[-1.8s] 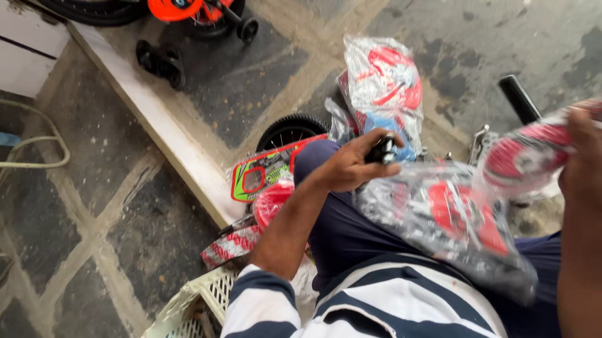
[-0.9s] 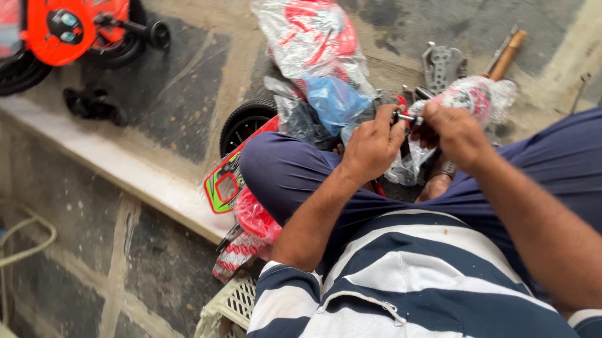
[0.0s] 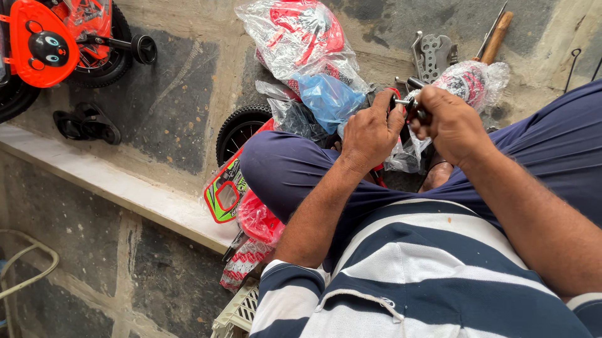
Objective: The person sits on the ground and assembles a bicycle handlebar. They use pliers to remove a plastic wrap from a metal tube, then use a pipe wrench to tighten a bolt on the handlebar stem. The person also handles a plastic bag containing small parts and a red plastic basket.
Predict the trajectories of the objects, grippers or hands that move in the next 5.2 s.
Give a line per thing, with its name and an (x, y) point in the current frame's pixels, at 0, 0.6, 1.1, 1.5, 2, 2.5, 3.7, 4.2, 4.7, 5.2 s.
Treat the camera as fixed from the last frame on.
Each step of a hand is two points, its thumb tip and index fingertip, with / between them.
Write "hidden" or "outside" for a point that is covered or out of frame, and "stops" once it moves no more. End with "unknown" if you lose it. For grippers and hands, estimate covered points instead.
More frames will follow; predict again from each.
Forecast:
silver clamp bolt with nut: (404, 102) (401, 102) (399, 99) (398, 99) (398, 100) (398, 100) (400, 121) (393, 120) (390, 118) (396, 117)
left hand: (401, 107)/(393, 92) (398, 106)/(393, 91) (395, 105)/(392, 91) (393, 104)/(390, 90) (393, 105)/(390, 90) (395, 106)/(390, 92) (418, 127)/(391, 98) (410, 130)/(386, 99) (403, 130)/(383, 101) (404, 129)/(387, 98)
right hand: (427, 95)/(416, 102) (424, 102)/(418, 98) (429, 117)/(415, 94) (424, 99)/(415, 96) (416, 108)/(414, 95) (413, 109)/(414, 98) unknown

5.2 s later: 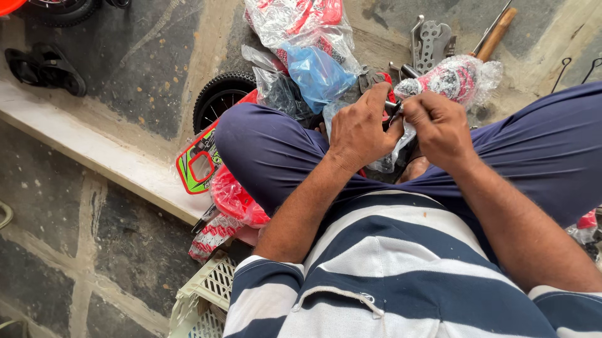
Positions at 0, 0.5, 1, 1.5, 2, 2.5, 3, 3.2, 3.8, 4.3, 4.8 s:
bubble-wrapped bicycle saddle with black post: (451, 80) (451, 80) (401, 68) (288, 220) (252, 230) (299, 216) (346, 189) (420, 147) (425, 24) stops
plastic-wrapped red and black backrest with clamp: (390, 144) (377, 132) (373, 118) (331, 146) (307, 154) (288, 154) (308, 151) (360, 126) (357, 153) (361, 101) (356, 106)
silver clamp bolt with nut: (393, 106) (376, 116) (348, 142) (285, 198) (266, 205) (254, 219) (271, 209) (323, 192) (392, 108) (408, 97) (416, 94)
red pipe wrench with blue grips: (388, 83) (388, 83) (388, 83) (388, 83) (388, 83) (388, 83) (388, 83) (388, 83) (388, 83) (388, 83) (386, 67)
left hand: (400, 120)/(386, 85) (401, 129)/(360, 89) (358, 160)/(346, 132) (264, 219)/(291, 180) (237, 208)/(275, 184) (235, 201)/(279, 188) (258, 240)/(295, 178) (343, 201)/(320, 166) (392, 128)/(374, 104) (397, 115)/(394, 80) (400, 113)/(398, 84)
right hand: (407, 105)/(404, 106) (403, 91)/(410, 53) (428, 54)/(459, 22) (406, 151)/(382, 104) (369, 174)/(341, 126) (355, 178)/(343, 138) (372, 157)/(354, 123) (419, 140)/(399, 113) (419, 73)/(424, 68) (402, 95)/(405, 79) (401, 96)/(405, 85)

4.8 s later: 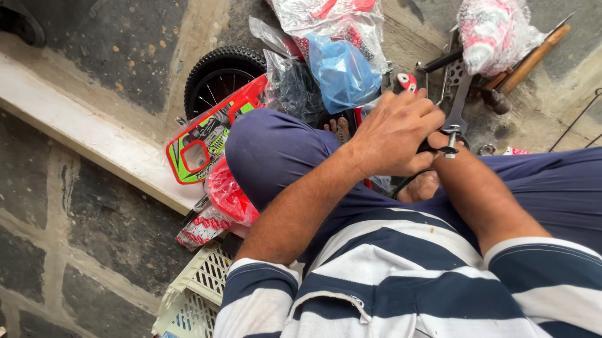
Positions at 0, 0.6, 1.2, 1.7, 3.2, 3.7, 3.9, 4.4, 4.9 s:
bubble-wrapped bicycle saddle with black post: (494, 33) (494, 33) (494, 33) (494, 33) (494, 33) (472, 10) (478, 16) (493, 180) (420, 178)
plastic-wrapped red and black backrest with clamp: (381, 141) (388, 155) (382, 144) (380, 147) (384, 188) (384, 169) (378, 171) (393, 194) (324, 216)
silver clamp bolt with nut: (451, 142) (442, 143) (455, 166) (447, 167) (405, 142) (398, 127) (401, 123) (291, 219) (260, 239)
red pipe wrench with blue grips: (407, 84) (532, 113) (521, 208) (507, 198) (431, 118) (426, 126) (426, 126) hidden hidden
left hand: (429, 157)/(433, 128) (423, 157)/(427, 129) (439, 180)/(426, 163) (444, 181)/(433, 166) (400, 154)/(403, 121) (393, 144)/(397, 113) (394, 144)/(397, 113) (260, 265)/(306, 195) (217, 265)/(275, 212)
right hand: (409, 106)/(415, 94) (506, 167)/(516, 136) (555, 213)/(588, 163) (562, 208)/(583, 192) (434, 128)/(442, 120) (448, 58)/(458, 14) (443, 68)/(465, 33) (441, 176)/(443, 142) (365, 209)/(362, 184)

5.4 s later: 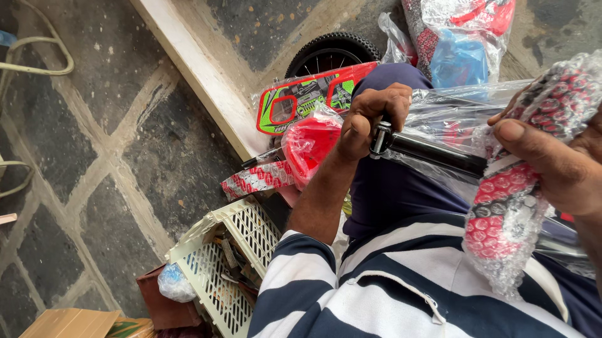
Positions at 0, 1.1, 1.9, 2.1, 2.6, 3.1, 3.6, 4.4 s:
bubble-wrapped bicycle saddle with black post: (527, 169) (435, 182) (423, 213) (429, 216) (462, 247) hidden hidden hidden
plastic-wrapped red and black backrest with clamp: (456, 127) (441, 137) (450, 141) (457, 135) (457, 158) (462, 187) (478, 184) (482, 190)
silver clamp bolt with nut: (380, 139) (369, 156) (399, 163) (404, 161) (418, 156) (498, 130) (516, 133) (522, 147)
left hand: (352, 126)/(393, 130) (400, 125)/(397, 137) (402, 153)/(436, 149) (411, 149)/(437, 152) (414, 187)/(448, 136) (494, 156)/(499, 111) (520, 142)/(513, 132) (531, 144)/(523, 132)
right hand: (504, 124)/(503, 124) (503, 127)/(485, 139) (540, 125)/(520, 121) (542, 132)/(538, 116) (572, 111)/(548, 112) (593, 125)/outside (523, 150)/(511, 152) (530, 159)/(523, 158)

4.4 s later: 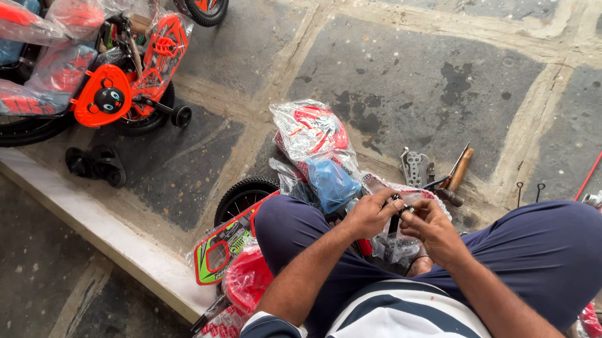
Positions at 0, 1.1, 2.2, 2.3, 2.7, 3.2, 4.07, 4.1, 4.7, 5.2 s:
bubble-wrapped bicycle saddle with black post: (404, 208) (397, 215) (401, 224) (393, 222) (386, 220) (383, 217) (376, 217) (375, 217) (386, 220) (382, 205)
plastic-wrapped red and black backrest with clamp: (393, 246) (387, 249) (386, 255) (385, 255) (360, 246) (363, 245) (350, 247) (347, 247) (354, 239) (354, 187)
left hand: (400, 203)/(396, 196) (392, 198)/(392, 199) (401, 241)/(373, 183) (399, 248)/(372, 190) (363, 228)/(361, 211) (370, 225)/(357, 213) (357, 217)/(344, 205) (357, 218)/(344, 206) (368, 227)/(364, 205) (361, 216)/(359, 198)
right hand: (413, 212)/(412, 213) (421, 207)/(411, 204) (380, 194)/(387, 183) (382, 187)/(390, 179) (484, 192)/(491, 188) (471, 237)/(477, 236) (430, 280)/(439, 277) (429, 278)/(437, 274) (432, 228)/(437, 217) (407, 202)/(409, 192)

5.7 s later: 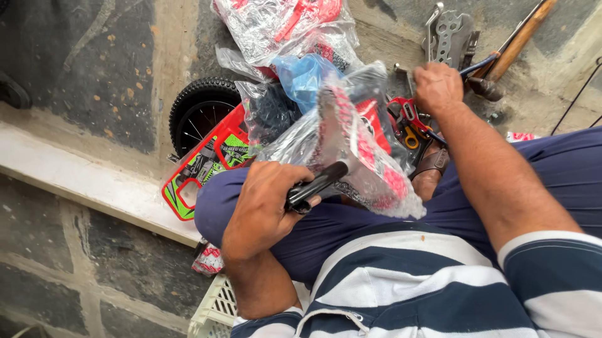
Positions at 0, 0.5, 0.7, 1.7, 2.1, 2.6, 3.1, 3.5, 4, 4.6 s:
bubble-wrapped bicycle saddle with black post: (362, 155) (362, 142) (365, 148) (396, 162) (395, 162) (398, 161) (396, 160) (399, 151) (399, 165) (392, 168)
plastic-wrapped red and black backrest with clamp: (310, 131) (299, 124) (299, 138) (359, 200) (358, 200) (358, 202) (359, 202) (364, 200) (362, 202) (354, 202)
pliers with pink-red handles: hidden hidden hidden (494, 93) (469, 172) (448, 179) (447, 181) (442, 192) (461, 168) (450, 159)
left hand: (322, 199)/(309, 177) (330, 193)/(311, 167) (339, 199)/(326, 171) (388, 167)/(382, 152) (390, 168)/(385, 153) (386, 166)/(389, 152) (383, 166)/(388, 157) (384, 170)/(388, 158) (385, 173)/(381, 161) (382, 179)/(380, 166)
right hand: (418, 90)/(417, 82) (391, 107)/(391, 103) (388, 94)/(392, 93) (478, 101)/(490, 82) (467, 206)/(482, 186) (466, 214)/(474, 192) (466, 210)/(493, 201) (447, 215)/(476, 223) (475, 198)/(501, 174) (497, 176)/(498, 166)

